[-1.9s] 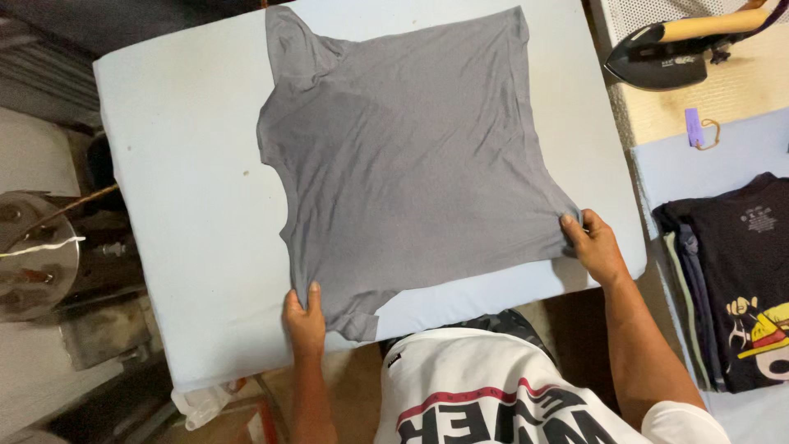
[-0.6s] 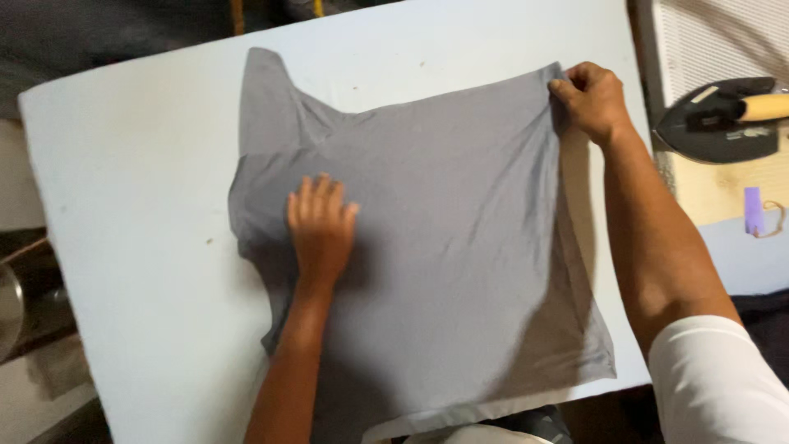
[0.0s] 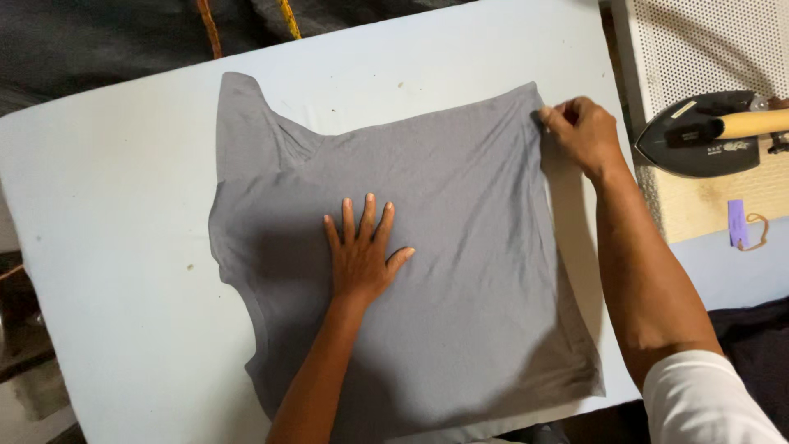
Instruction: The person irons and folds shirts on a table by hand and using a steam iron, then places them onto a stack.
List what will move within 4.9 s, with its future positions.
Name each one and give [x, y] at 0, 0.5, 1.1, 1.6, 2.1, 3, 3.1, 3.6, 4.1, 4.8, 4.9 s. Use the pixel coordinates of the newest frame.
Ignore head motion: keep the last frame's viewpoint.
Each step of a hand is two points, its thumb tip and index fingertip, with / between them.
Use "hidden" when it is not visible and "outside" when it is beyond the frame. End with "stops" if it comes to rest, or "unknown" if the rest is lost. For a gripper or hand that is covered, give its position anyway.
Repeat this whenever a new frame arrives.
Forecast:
gray T-shirt: [394, 279] [398, 268] [381, 262] [401, 268] [400, 266] [396, 274] [395, 277] [407, 252] [394, 269] stops
left hand: [414, 254]/[390, 207] [530, 118]/[522, 93] [540, 88]/[532, 77] [484, 116]/[460, 101] [378, 139]/[354, 104] [202, 250]/[182, 247] [215, 288]/[201, 304] [256, 373]/[241, 376] [274, 399]/[259, 401] [526, 357]/[509, 313] [530, 355]/[513, 311]
right hand: [545, 106]/[560, 110] [529, 189]/[548, 186] [580, 375]/[591, 376] [559, 232]/[562, 224] [446, 165]/[460, 116] [400, 226]/[411, 177] [392, 229]/[404, 181] [293, 436]/[273, 393] [576, 343]/[604, 313] [574, 296]/[588, 294] [567, 292]/[582, 285]

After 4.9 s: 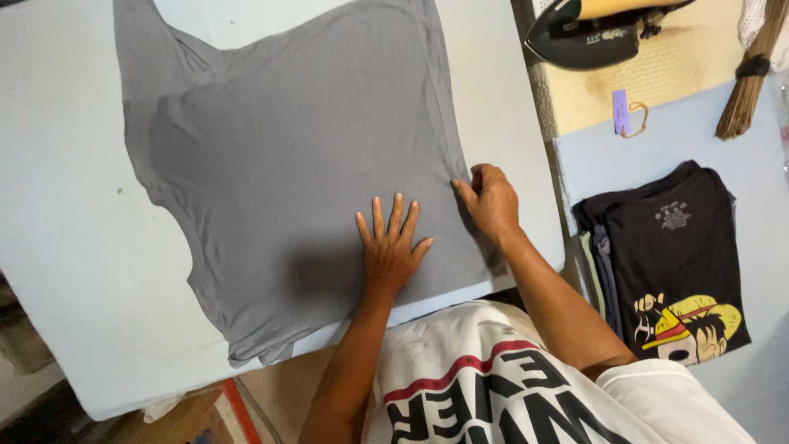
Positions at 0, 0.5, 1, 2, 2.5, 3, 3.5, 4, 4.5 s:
gray T-shirt: [313, 180] [313, 178] [311, 178] [315, 173] [322, 178] [327, 184] [314, 186] [317, 188] [320, 200]
black steam iron with yellow handle: [589, 30] [589, 30] [589, 30] [589, 30] [595, 32] [444, 136] [316, 224] [314, 262] [523, 206]
left hand: [432, 241]/[414, 202] [436, 239]/[417, 199] [437, 240]/[417, 201] [491, 183]/[476, 142] [514, 214]/[510, 167] [206, 312]/[191, 323] [227, 328]/[223, 334] [249, 359]/[248, 359] [249, 364]/[248, 355]
right hand: [459, 180]/[473, 173] [463, 155]/[467, 152] [463, 146]/[473, 148] outside/[442, 1] [622, 4]/outside unknown

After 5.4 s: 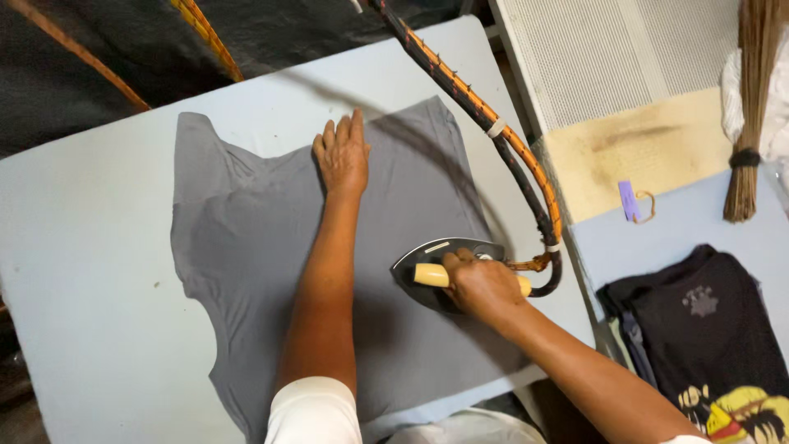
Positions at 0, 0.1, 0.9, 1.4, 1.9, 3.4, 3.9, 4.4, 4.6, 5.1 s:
gray T-shirt: [345, 286] [348, 279] [347, 276] [329, 276] [336, 275] [291, 297] [296, 295] [300, 303] [306, 307] [302, 320]
black steam iron with yellow handle: [451, 274] [445, 250] [380, 194] [361, 200] [343, 155] [193, 250] [238, 327] [378, 300] [359, 325] [267, 385]
left hand: [367, 143]/[355, 121] [368, 142]/[358, 133] [188, 205]/[162, 210] [263, 161]/[257, 149] [247, 151]/[236, 148] [192, 317]/[186, 325] [185, 375]/[189, 380] [231, 405]/[236, 419] [231, 404]/[234, 415] [207, 430]/[218, 427]
right hand: [446, 280]/[455, 267] [435, 251]/[442, 242] [380, 190]/[377, 178] [355, 204]/[354, 189] [324, 150]/[332, 138] [158, 256]/[172, 234] [206, 332]/[216, 320] [349, 286]/[376, 278] [335, 317]/[360, 304] [249, 396]/[250, 383]

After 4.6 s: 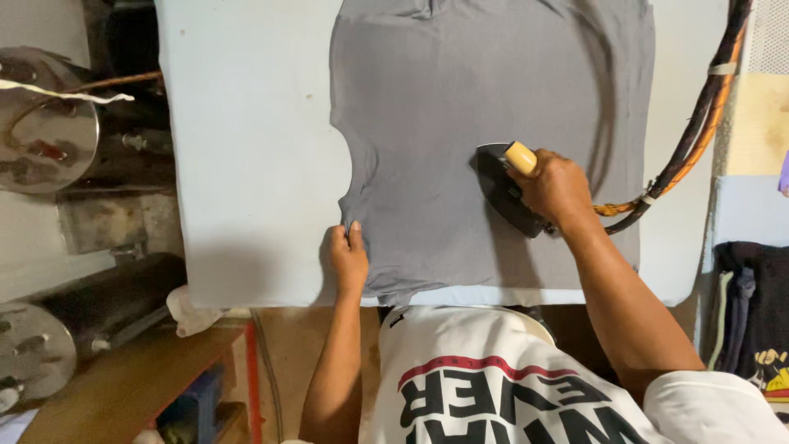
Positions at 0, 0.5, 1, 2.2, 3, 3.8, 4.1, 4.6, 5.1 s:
gray T-shirt: [487, 148] [488, 156] [492, 149] [497, 135] [502, 161] [504, 148] [506, 103] stops
black steam iron with yellow handle: [518, 187] [406, 215] [627, 204] [783, 112] [777, 103] stops
left hand: [359, 225]/[355, 237] [340, 237]/[342, 242] [342, 236]/[345, 246] [379, 275]/[354, 270] [379, 289]/[369, 281] [367, 283]/[356, 285] [357, 161]/[338, 159] [367, 188]/[356, 194] [363, 220]/[350, 217]
right hand: [508, 168]/[533, 165] [401, 215]/[403, 205] [634, 189]/[655, 187] outside [635, 277]/[639, 268] [671, 244]/[665, 235] [687, 137]/[688, 124] [649, 167]/[650, 162] [664, 171]/[664, 167]

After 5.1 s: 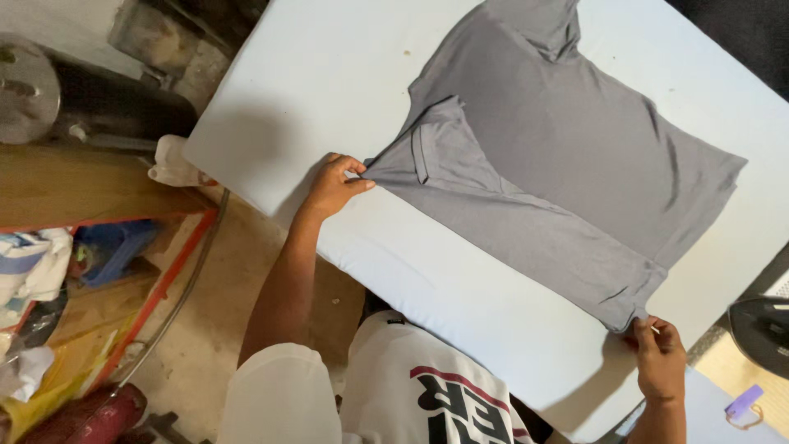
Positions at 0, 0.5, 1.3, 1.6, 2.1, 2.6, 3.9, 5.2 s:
gray T-shirt: [555, 175] [556, 167] [552, 163] [536, 152] [533, 153] [544, 161] [546, 172] [555, 162]
left hand: [370, 183]/[360, 173] [389, 177]/[376, 170] [375, 179]/[367, 171] [368, 170]/[361, 169] [369, 179]/[361, 172] [372, 170]/[359, 164] [375, 164]/[366, 156] [429, 213]/[426, 171]
right hand: [640, 320]/[642, 318] [622, 320]/[634, 314] [444, 149]/[457, 138] [446, 140]/[456, 131] [406, 207]/[407, 202] [464, 215]/[495, 185] [625, 327]/[640, 333] [514, 150]/[513, 153]

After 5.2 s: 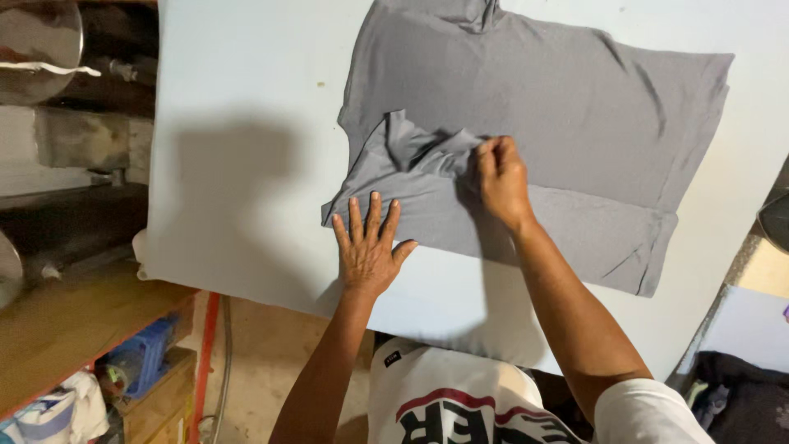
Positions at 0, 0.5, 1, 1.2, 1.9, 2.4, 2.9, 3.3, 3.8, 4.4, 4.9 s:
gray T-shirt: [524, 148] [508, 144] [506, 141] [504, 143] [503, 142] [509, 145] [510, 146] [507, 147] [515, 151] [518, 147] [523, 145]
left hand: [414, 245]/[394, 204] [401, 244]/[382, 202] [391, 249]/[374, 209] [390, 251]/[372, 211] [392, 252]/[374, 214] [391, 251]/[369, 214] [357, 233]/[345, 218] [346, 205]/[340, 218] [349, 208]/[345, 218] [440, 229]/[424, 188] [462, 224]/[459, 175]
right hand: [475, 151]/[476, 153] [482, 117]/[497, 97] [420, 76]/[427, 69] [439, 44]/[435, 34] [479, 255]/[480, 242] [504, 153]/[514, 162] [400, 231]/[399, 217] [415, 249]/[421, 238] [498, 236]/[509, 242] [510, 147]/[519, 141] [468, 209]/[485, 161]

